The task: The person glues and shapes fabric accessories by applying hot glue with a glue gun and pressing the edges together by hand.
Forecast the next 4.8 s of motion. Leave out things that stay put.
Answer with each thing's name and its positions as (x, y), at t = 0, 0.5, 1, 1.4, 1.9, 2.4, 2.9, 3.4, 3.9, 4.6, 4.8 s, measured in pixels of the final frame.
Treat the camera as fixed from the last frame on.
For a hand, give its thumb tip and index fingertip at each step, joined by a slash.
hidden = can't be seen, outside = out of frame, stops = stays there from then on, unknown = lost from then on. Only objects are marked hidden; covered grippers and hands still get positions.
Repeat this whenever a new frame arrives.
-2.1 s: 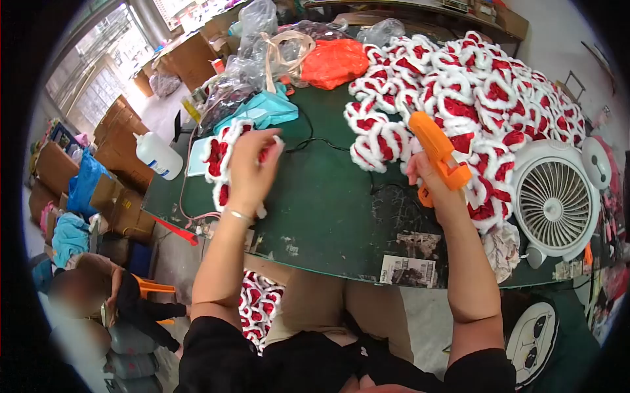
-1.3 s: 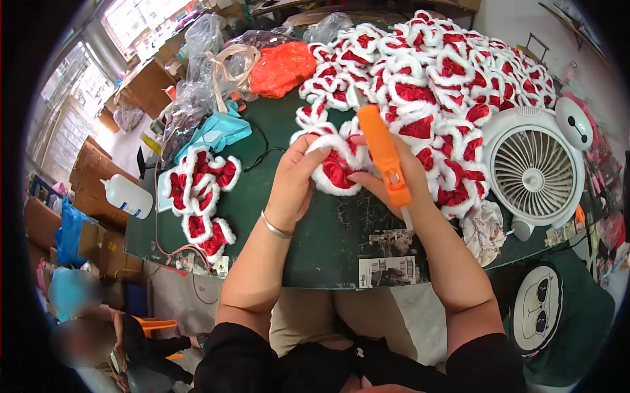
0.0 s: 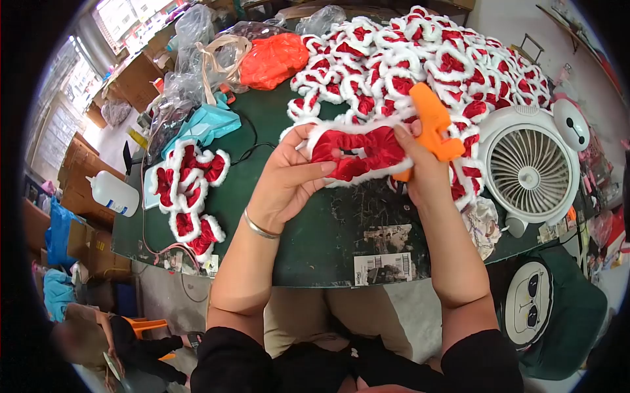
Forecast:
orange hot glue gun: (433, 123) (387, 155) (392, 139) (412, 130) (387, 144) (371, 150) (394, 134) (406, 129) (398, 132) (414, 133) (409, 132)
red scrunchie with white fur trim: (360, 152) (349, 149) (347, 180) (357, 184) (349, 192) (346, 197) (333, 160) (361, 179) (347, 177) (356, 191) (352, 190)
left hand: (325, 165)/(322, 127) (325, 143)/(325, 128) (343, 165)/(344, 152) (340, 159)/(347, 147) (359, 182)/(344, 153) (355, 189)/(345, 156) (345, 164)/(324, 142) (351, 187)/(333, 145) (345, 171)/(335, 148) (344, 174)/(350, 165) (344, 174)/(350, 168)
right hand: (402, 129)/(412, 128) (362, 164)/(372, 143) (362, 168)/(380, 157) (384, 155)/(396, 153) (361, 167)/(366, 156) (353, 169)/(362, 161) (369, 148)/(374, 152) (376, 154)/(389, 145) (368, 165)/(371, 145) (379, 172)/(401, 155) (376, 171)/(391, 152)

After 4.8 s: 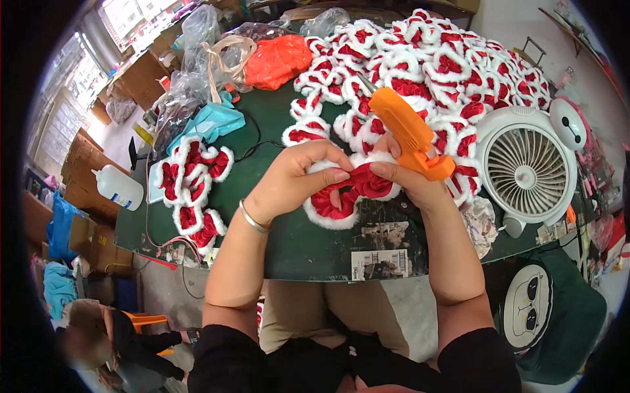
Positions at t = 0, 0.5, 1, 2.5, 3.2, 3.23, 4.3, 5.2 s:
orange hot glue gun: (408, 133) (404, 138) (394, 153) (392, 163) (393, 164) (393, 164) (395, 162) (397, 167)
red scrunchie with white fur trim: (349, 189) (348, 186) (338, 188) (314, 176) (312, 175) (312, 175) (313, 175) (310, 183)
left hand: (342, 173)/(348, 167) (343, 183)/(338, 165) (344, 179)/(341, 163) (328, 167)/(326, 150) (324, 167)/(322, 149) (323, 167)/(322, 149) (329, 165)/(323, 145) (326, 174)/(325, 154)
right hand: (374, 171)/(389, 152) (369, 173)/(393, 160) (368, 179)/(376, 160) (385, 187)/(380, 164) (387, 186)/(384, 167) (388, 186)/(385, 167) (390, 187)/(382, 161) (395, 191)/(391, 175)

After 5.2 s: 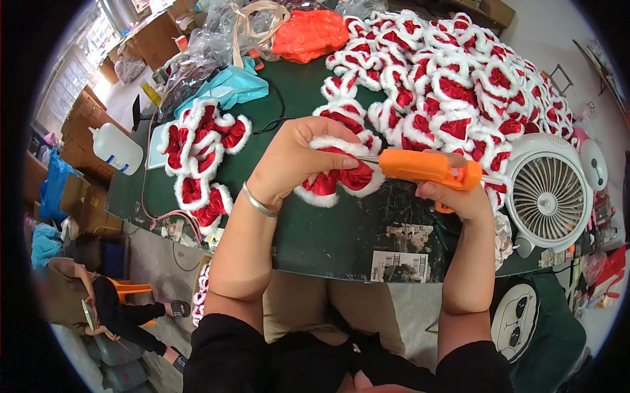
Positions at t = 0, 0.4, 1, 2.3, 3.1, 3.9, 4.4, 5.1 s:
orange hot glue gun: (427, 169) (413, 150) (429, 143) (407, 149) (429, 138) (426, 138) (417, 139) (485, 112)
red scrunchie with white fur trim: (340, 171) (366, 180) (371, 186) (364, 191) (288, 111) (184, 121) stops
red scrunchie with white fur trim: hidden hidden hidden hidden (353, 158) (353, 158) (365, 156) (335, 119)
left hand: (353, 163)/(355, 141) (377, 168)/(370, 143) (361, 153)/(365, 140) (373, 166)/(374, 170) (261, 93)/(266, 103) (319, 142)/(318, 124) (358, 157)/(352, 142) (319, 104)/(321, 103)
right hand: (423, 193)/(418, 176) (383, 178)/(395, 149) (392, 169)/(399, 154) (383, 173)/(388, 157) (403, 144)/(401, 155) (405, 141)/(402, 146) (393, 145)/(396, 144) (453, 116)/(448, 123)

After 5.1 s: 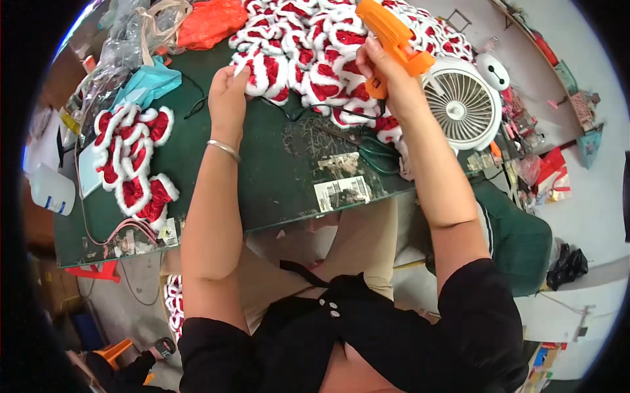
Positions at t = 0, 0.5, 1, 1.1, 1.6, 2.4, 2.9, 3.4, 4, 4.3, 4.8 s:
orange hot glue gun: (392, 37) (430, 87) (373, 77) (366, 64) (333, 73) (349, 69) (339, 79) (331, 93) (361, 68) (361, 73) (360, 77)
red scrunchie with white fur trim: (264, 76) (256, 76) (264, 80) (270, 81) (301, 87) (309, 106) (295, 98) (292, 111) (311, 104) (312, 106) (306, 104)
left hand: (246, 68)/(246, 68) (241, 67)/(240, 67) (249, 66)/(255, 64) (255, 66)/(261, 65) (289, 85)/(286, 75) (306, 96)/(305, 82) (289, 92)/(288, 75) (300, 99)/(295, 90) (303, 93)/(302, 81) (305, 101)/(308, 90) (303, 100)/(298, 87)
right hand: (368, 44)/(364, 52) (403, 100)/(400, 112) (346, 89)/(354, 94) (337, 76)/(347, 82) (318, 79)/(312, 74) (321, 94)/(334, 81) (314, 98)/(325, 93) (304, 109)/(308, 95) (332, 84)/(345, 82) (330, 89)/(348, 84) (327, 95)/(344, 91)

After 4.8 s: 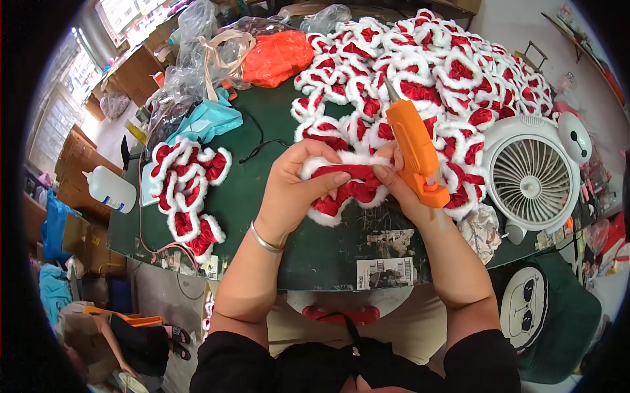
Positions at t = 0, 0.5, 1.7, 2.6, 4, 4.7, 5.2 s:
orange hot glue gun: (416, 152) (396, 157) (384, 165) (388, 164) (388, 173) (386, 158) (406, 146)
red scrunchie with white fur trim: (346, 187) (313, 171) (302, 173) (304, 171) (305, 175) (340, 186) (349, 195)
left hand: (345, 179)/(340, 164) (319, 165)/(315, 146) (317, 164)/(311, 148) (313, 163)/(309, 146) (314, 164)/(309, 146) (340, 161)/(343, 154) (345, 166)/(349, 156)
right hand: (375, 172)/(396, 169) (376, 180)/(372, 168) (377, 183)/(371, 171) (379, 182)/(374, 172) (375, 200)/(377, 183) (355, 178)/(371, 159) (370, 166)/(374, 159)

